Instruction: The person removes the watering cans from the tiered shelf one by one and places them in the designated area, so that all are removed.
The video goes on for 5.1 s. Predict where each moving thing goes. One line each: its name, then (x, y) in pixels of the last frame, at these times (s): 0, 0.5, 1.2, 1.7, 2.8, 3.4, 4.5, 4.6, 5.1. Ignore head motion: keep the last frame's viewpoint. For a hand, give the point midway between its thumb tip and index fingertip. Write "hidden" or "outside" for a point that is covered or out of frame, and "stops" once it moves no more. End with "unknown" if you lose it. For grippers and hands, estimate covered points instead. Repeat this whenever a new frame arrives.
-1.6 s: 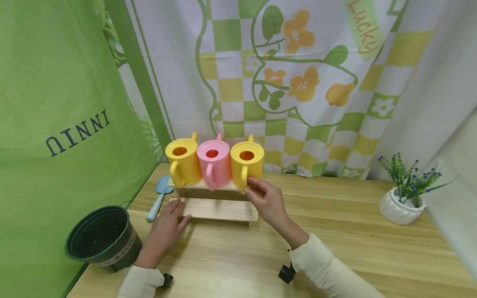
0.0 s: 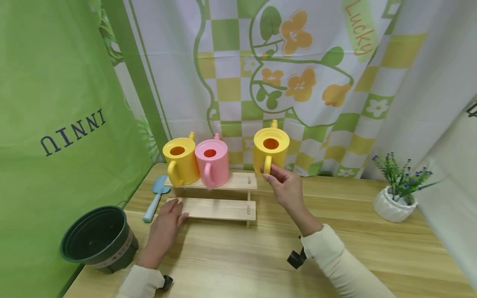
yellow watering can: (271, 151) (277, 160) (274, 186) (274, 189) stops
pink watering can: (212, 162) (212, 162) (212, 162) (212, 162) (212, 162) (212, 162) (212, 161) (212, 161) (221, 156)
right hand: (266, 169) (275, 178) (274, 202) (273, 205) (287, 183) (218, 173) (209, 177) (210, 177) (222, 171)

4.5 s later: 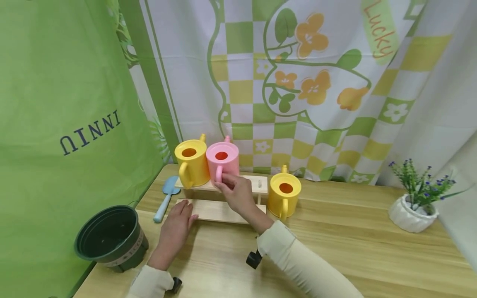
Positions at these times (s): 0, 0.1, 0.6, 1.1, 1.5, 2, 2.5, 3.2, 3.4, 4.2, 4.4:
pink watering can: (223, 163) (223, 163) (232, 159) (269, 154) (296, 157) (315, 164) (331, 170) (327, 190) (325, 198) (325, 203) (322, 204)
right hand: (219, 179) (221, 179) (233, 174) (268, 170) (295, 173) (313, 178) (326, 182) (326, 201) (322, 207) (318, 214) (321, 214)

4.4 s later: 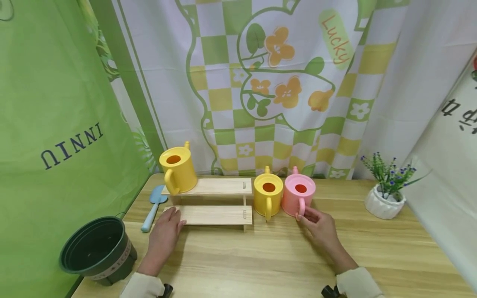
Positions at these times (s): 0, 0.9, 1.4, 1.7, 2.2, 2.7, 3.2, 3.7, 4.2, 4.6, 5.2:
yellow watering can: (178, 169) (178, 169) (177, 166) (179, 165) (178, 164) (199, 161) (244, 163) (281, 161) (311, 165) (329, 167) (338, 169)
right hand: (302, 209) (187, 176) (170, 181) (169, 180) (170, 183) (195, 179) (241, 182) (279, 180) (308, 182) (329, 182) (343, 182)

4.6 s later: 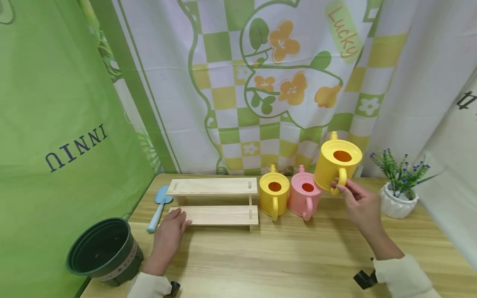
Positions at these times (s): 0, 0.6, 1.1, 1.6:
yellow watering can: (337, 166) (346, 167) (346, 179) (341, 193)
right hand: (338, 181) (352, 181) (352, 193) (348, 205)

